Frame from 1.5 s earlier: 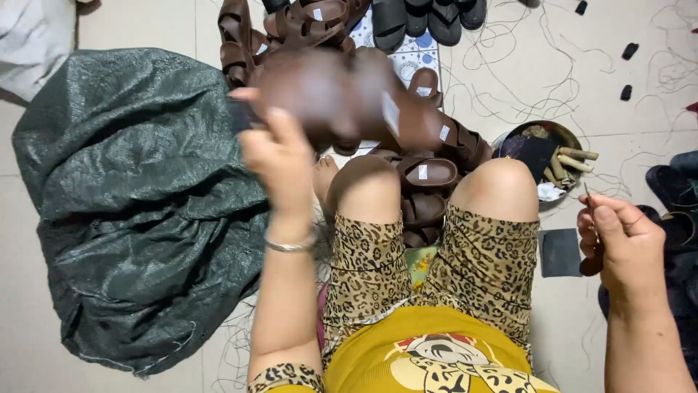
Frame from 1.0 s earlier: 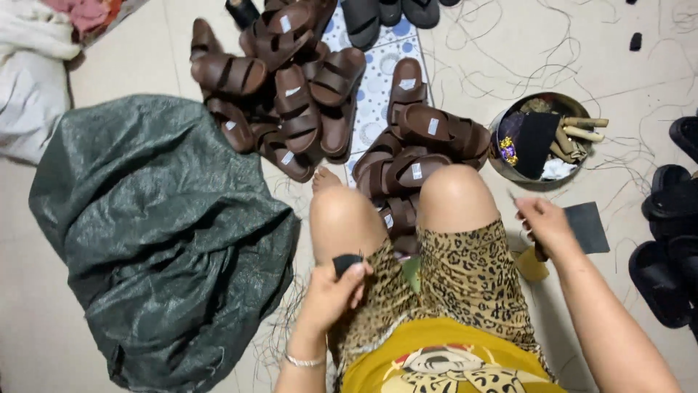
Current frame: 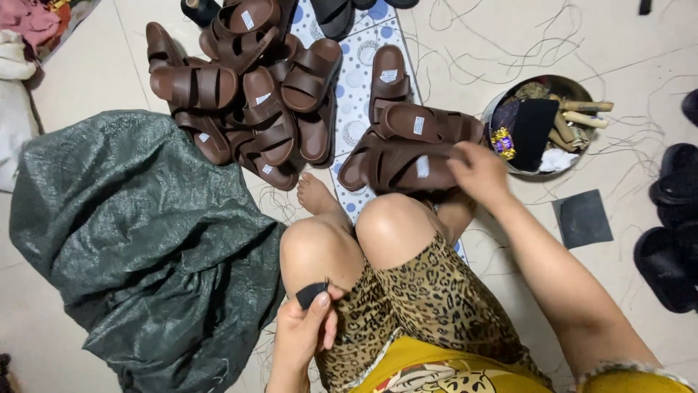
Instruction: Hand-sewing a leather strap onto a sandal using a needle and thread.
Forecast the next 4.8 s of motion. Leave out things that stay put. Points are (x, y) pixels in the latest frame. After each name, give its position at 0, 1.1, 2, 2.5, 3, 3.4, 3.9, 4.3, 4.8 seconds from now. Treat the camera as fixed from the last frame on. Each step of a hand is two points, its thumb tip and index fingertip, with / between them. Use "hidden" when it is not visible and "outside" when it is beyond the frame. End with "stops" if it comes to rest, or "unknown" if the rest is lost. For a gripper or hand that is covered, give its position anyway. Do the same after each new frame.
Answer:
brown two-strap sandal: (414, 169) (389, 244) (389, 237) (400, 261) (400, 261) (398, 245) stops
wooden-handled sewing awl: hidden hidden (434, 289) (454, 318) (454, 318) (425, 296) hidden hidden hidden
thin dark sewing thread: hidden hidden hidden hidden hidden (345, 272) (391, 294) (430, 290) (409, 291)
left hand: (323, 295)/(339, 295) (433, 322)/(382, 272) (417, 308)/(387, 245) outside (362, 346)/(362, 343) (306, 300)/(317, 294) (354, 302)/(347, 284) (274, 301)/(269, 288) (276, 264)/(260, 251)
right hand: (454, 163)/(458, 147) (466, 298)/(449, 273) (456, 317)/(434, 282) (396, 386)/(362, 337) (529, 264)/(509, 279) (426, 299)/(422, 276) (542, 311)/(526, 274) (551, 294)/(547, 311) (616, 250)/(606, 223)

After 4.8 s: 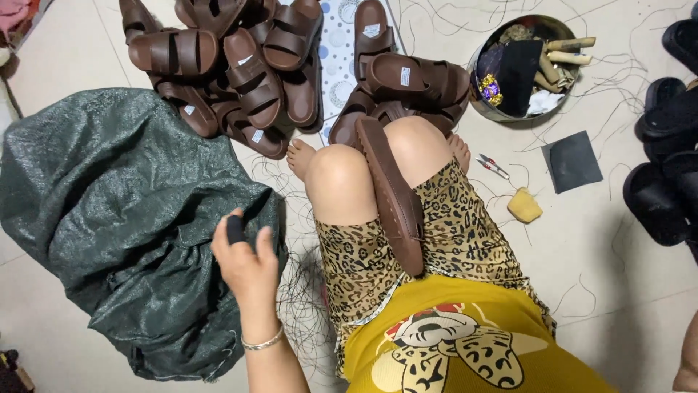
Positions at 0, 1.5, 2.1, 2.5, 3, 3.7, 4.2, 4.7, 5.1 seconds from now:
brown two-strap sandal: (392, 196) (392, 191) (386, 192) (383, 192) (378, 184) (392, 191) stops
wooden-handled sewing awl: hidden (425, 225) (434, 226) (440, 226) (463, 225) (495, 223) (500, 231) (476, 231) (475, 226)
thin dark sewing thread: (404, 238) hidden (424, 227) hidden hidden (434, 235) (423, 233) (412, 230) (421, 228)
left hand: (266, 225)/(248, 212) (369, 272)/(376, 259) (358, 239)/(345, 217) (400, 254)/(390, 234) (396, 251)/(381, 227) (378, 245)/(359, 209) (360, 247)/(345, 214) (366, 246)/(362, 217) (366, 248)/(365, 228)
right hand: (609, 177)/(598, 151) (427, 235)/(420, 213) (490, 229)/(462, 206) (454, 244)/(420, 231) (416, 235)/(413, 225) (523, 233)/(480, 206) (477, 269)/(472, 242) (460, 242)/(455, 226) (445, 237)/(443, 221)

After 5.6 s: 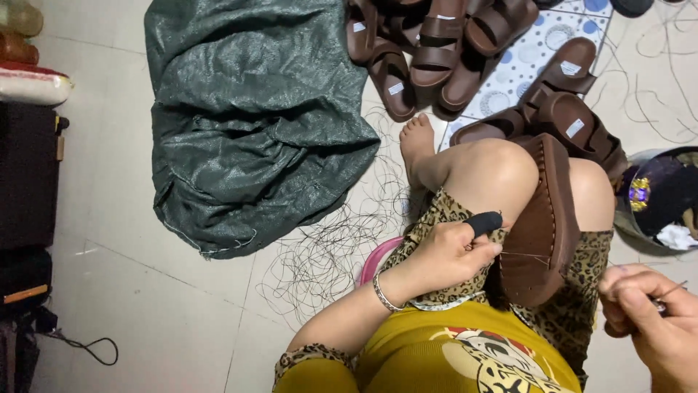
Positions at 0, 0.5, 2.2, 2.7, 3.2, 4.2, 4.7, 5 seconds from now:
wooden-handled sewing awl: (660, 306) hidden hidden hidden hidden (606, 270) (587, 282) (582, 281)
thin dark sewing thread: (526, 257) (520, 254) (667, 338) (680, 316) (629, 303) (542, 280) hidden hidden
left hand: (494, 249)/(508, 224) (471, 240)/(477, 223) (475, 254)/(477, 242) (477, 250)/(476, 238) (421, 200)/(410, 202) (489, 319)/(460, 323) (512, 270)/(513, 216) (510, 289)/(533, 219)
right hand: (626, 293)/(616, 297) (560, 285)/(566, 268) unknown

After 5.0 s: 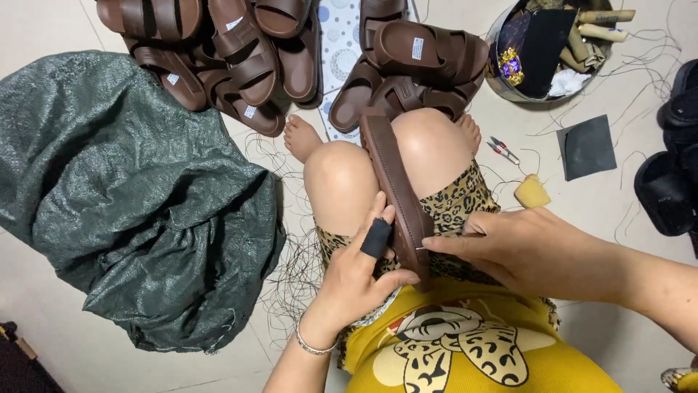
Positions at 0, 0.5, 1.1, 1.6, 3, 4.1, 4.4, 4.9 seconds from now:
wooden-handled sewing awl: (464, 237) (459, 241) (437, 242) (508, 228) hidden hidden hidden (465, 228)
left hand: (413, 278)/(392, 207) (419, 270)/(395, 206) (379, 266)/(387, 252) (421, 287)/(412, 288) (351, 271)/(353, 262) (393, 330)/(388, 336) (310, 252)/(286, 226) (424, 278)/(399, 210)
right hand: (478, 264)/(431, 244) (472, 264)/(434, 235) (438, 253)/(425, 228) (500, 250)/(474, 235) (670, 69)/(662, 67) (468, 194)/(472, 219) (508, 216)/(475, 209) (475, 260)/(430, 238)

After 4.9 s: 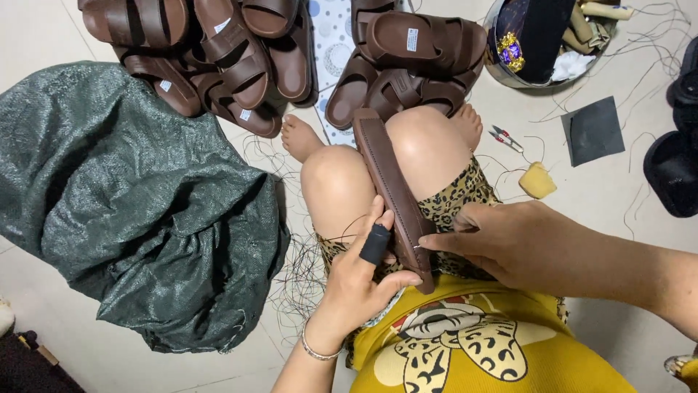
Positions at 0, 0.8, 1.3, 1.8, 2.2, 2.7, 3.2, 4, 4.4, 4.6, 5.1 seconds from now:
wooden-handled sewing awl: (460, 229) (427, 239) (457, 235) (489, 230) hidden hidden hidden hidden hidden hidden (469, 198)
thin dark sewing thread: (351, 227) (358, 221) (356, 226) (352, 231) (350, 235) (516, 214) hidden hidden hidden hidden (437, 161)
left hand: (421, 282)/(392, 213) (393, 251)/(377, 232) (402, 272)/(398, 254) (315, 259)/(326, 256) (320, 252)/(305, 238) (376, 262)/(368, 237) (345, 248)/(342, 232) (389, 294)/(397, 296) (379, 304)/(386, 312) (351, 241)/(372, 255) (249, 203)/(268, 202)
right hand: (472, 261)/(425, 240) (434, 246)/(422, 231) (442, 252)/(425, 235) (465, 257)/(440, 228) (501, 245)/(489, 250) unknown

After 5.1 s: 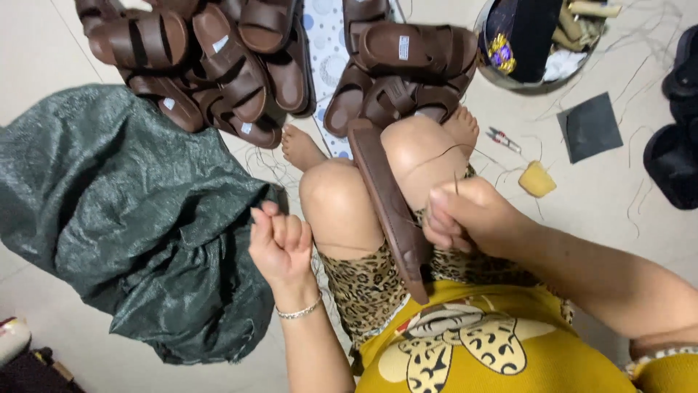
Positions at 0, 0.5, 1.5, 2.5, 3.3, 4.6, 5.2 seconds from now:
brown two-strap sandal: (390, 210) (379, 211) (398, 222) (395, 215) (396, 221) stops
wooden-handled sewing awl: (458, 196) (459, 220) (461, 259) (433, 267) hidden (457, 259) (520, 169)
thin dark sewing thread: (428, 164) hidden hidden hidden hidden (428, 262) hidden
left hand: (251, 211)/(269, 209) (415, 266)/(361, 214) (419, 296)/(390, 229) (385, 287)/(391, 277) (353, 268)/(343, 243) (407, 290)/(383, 266) (306, 277)/(303, 273)
right hand: (438, 205)/(456, 246) (411, 239)/(396, 202) (468, 288)/(433, 263) (436, 277)/(419, 254) (460, 293)/(455, 269) (459, 270)/(450, 257) (507, 188)/(494, 168)

